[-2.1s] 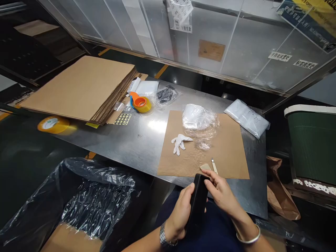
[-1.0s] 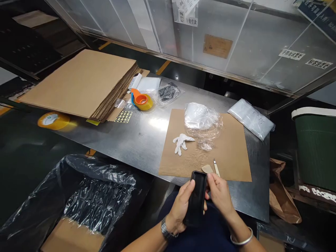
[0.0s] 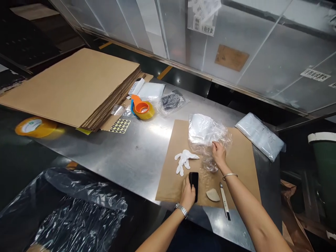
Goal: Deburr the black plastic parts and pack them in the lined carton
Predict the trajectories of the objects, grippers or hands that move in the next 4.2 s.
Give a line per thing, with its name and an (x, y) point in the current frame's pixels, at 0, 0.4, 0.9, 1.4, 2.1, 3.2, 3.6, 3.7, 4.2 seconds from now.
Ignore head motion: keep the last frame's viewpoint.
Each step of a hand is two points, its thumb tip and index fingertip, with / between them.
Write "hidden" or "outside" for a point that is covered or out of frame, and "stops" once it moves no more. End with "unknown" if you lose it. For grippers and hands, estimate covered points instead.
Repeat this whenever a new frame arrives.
black plastic shell: (193, 186) (195, 183) (194, 186) (194, 186) (194, 186) (193, 208) (196, 208) (194, 205) (215, 215)
small clear plastic bag: hidden (214, 141) (206, 145) (201, 176) (202, 181) (195, 183) (194, 184) (190, 186) (217, 210)
left hand: (193, 185)/(190, 174) (191, 185)/(188, 174) (202, 153)/(202, 151) (193, 171)/(197, 168) (191, 184)/(193, 190) (188, 188)/(189, 187) (188, 196)/(192, 194) (191, 202)/(195, 201) (217, 227)/(218, 226)
right hand: (211, 145)/(212, 143) (210, 135)/(212, 133) (203, 156)/(200, 156) (209, 171)/(207, 165) (198, 188)/(200, 191) (196, 213)/(192, 216) (201, 213)/(199, 217) (201, 212)/(200, 214) (220, 224)/(216, 217)

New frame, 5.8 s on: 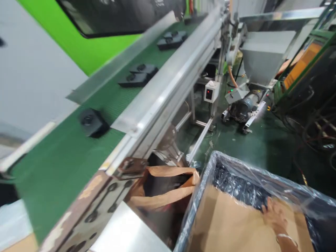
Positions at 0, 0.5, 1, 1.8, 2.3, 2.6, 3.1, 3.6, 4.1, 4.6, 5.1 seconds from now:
black plastic shell: (93, 122) (93, 122) outside hidden hidden hidden hidden hidden hidden hidden hidden
right hand: (264, 202)/(269, 198) (90, 145)/(89, 128) outside outside unknown

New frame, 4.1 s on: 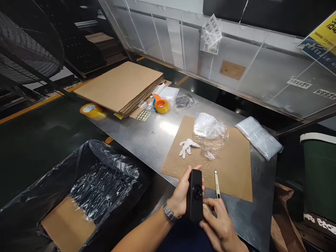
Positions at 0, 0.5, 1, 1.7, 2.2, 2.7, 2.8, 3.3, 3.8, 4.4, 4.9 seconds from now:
black plastic shell: (196, 195) (198, 211) (195, 194) (193, 210) (195, 212) (196, 212) (196, 213) (197, 216) (197, 216) (195, 212) (193, 208)
beige wedge-shaped sponge: (203, 198) (201, 201) (195, 215) (202, 172) stops
left hand: (189, 164)/(200, 165) (202, 180)/(207, 183) (194, 169)/(199, 181) (200, 205)/(204, 195) (204, 207)/(206, 197) (203, 211)/(205, 200) (203, 211)/(205, 200) (203, 213)/(205, 203) (204, 211)/(205, 203) (194, 188)/(208, 211) (191, 183)/(207, 204)
right hand: (208, 218)/(200, 205) (205, 208)/(199, 193) (201, 225)/(194, 218) (203, 172)/(202, 170) (206, 196)/(202, 192) (207, 199)/(203, 196) (206, 200)/(203, 197) (207, 201)/(205, 201) (206, 203)/(204, 201) (215, 176)/(214, 178) (213, 175)/(213, 176)

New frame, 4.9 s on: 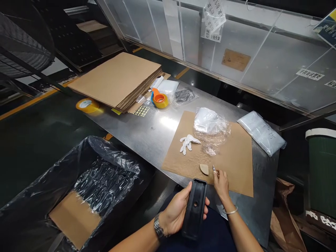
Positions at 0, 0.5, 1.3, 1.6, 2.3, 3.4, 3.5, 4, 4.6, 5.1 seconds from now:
black plastic shell: (195, 208) (196, 219) (196, 228) (196, 229) (193, 217) (178, 176) (178, 177) (176, 177) (174, 176) (170, 176)
utility knife: (216, 179) (217, 176) (217, 176) (217, 176) (217, 181) (193, 215) (192, 215) (190, 215) (189, 215) (193, 205)
left hand: (192, 181)/(209, 203) (195, 191)/(211, 217) (197, 194)/(209, 215) (195, 193)/(210, 224) (191, 187)/(207, 212) (167, 161)/(183, 162) (166, 161)/(182, 163) (163, 162)/(180, 162) (161, 165)/(177, 162) (152, 170)/(167, 159)
right hand: (215, 171)/(215, 172) (210, 194)/(208, 190) (211, 202)/(207, 203) (211, 203)/(207, 205) (216, 172)/(215, 174) (191, 210)/(191, 230) (190, 211)/(190, 231) (188, 212)/(189, 231) (186, 213)/(189, 231) (191, 210)/(190, 222)

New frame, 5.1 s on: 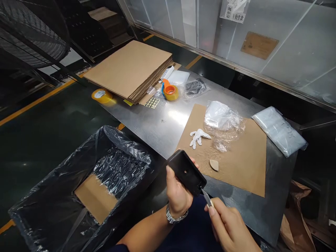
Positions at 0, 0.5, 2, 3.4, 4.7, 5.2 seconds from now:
black plastic shell: (186, 172) (181, 175) (193, 175) (196, 177) (197, 176) (198, 177)
utility knife: (210, 204) (203, 208) (218, 202) (218, 208) (220, 206) (219, 204)
left hand: (169, 165)/(183, 154) (161, 172)/(172, 156) (184, 157)/(196, 156) (186, 157)/(194, 150) (191, 156)/(203, 160) (193, 156)/(202, 155)
right hand: (208, 209)/(206, 220) (210, 213)/(206, 201) (223, 209)/(216, 194) (222, 215)/(216, 201) (225, 210)/(218, 199) (221, 204)/(226, 214)

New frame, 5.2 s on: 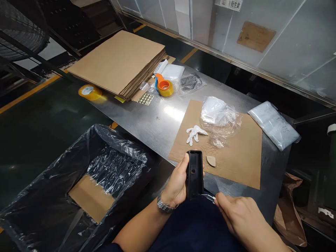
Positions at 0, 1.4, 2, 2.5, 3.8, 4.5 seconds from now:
black plastic shell: (195, 174) (202, 175) (204, 188) (207, 196) (209, 197) (209, 199)
utility knife: (216, 201) (220, 174) (229, 175) (236, 175) stops
left hand: (189, 153)/(198, 152) (197, 156)/(205, 155) (202, 165)/(217, 179) (209, 171)/(221, 182) (209, 173)/(217, 175) (207, 177)/(214, 172)
right hand: (218, 200)/(223, 209) (209, 176)/(213, 177) (228, 166)/(227, 163) (199, 208)/(196, 201) (217, 179)/(217, 176) (216, 184)/(215, 174)

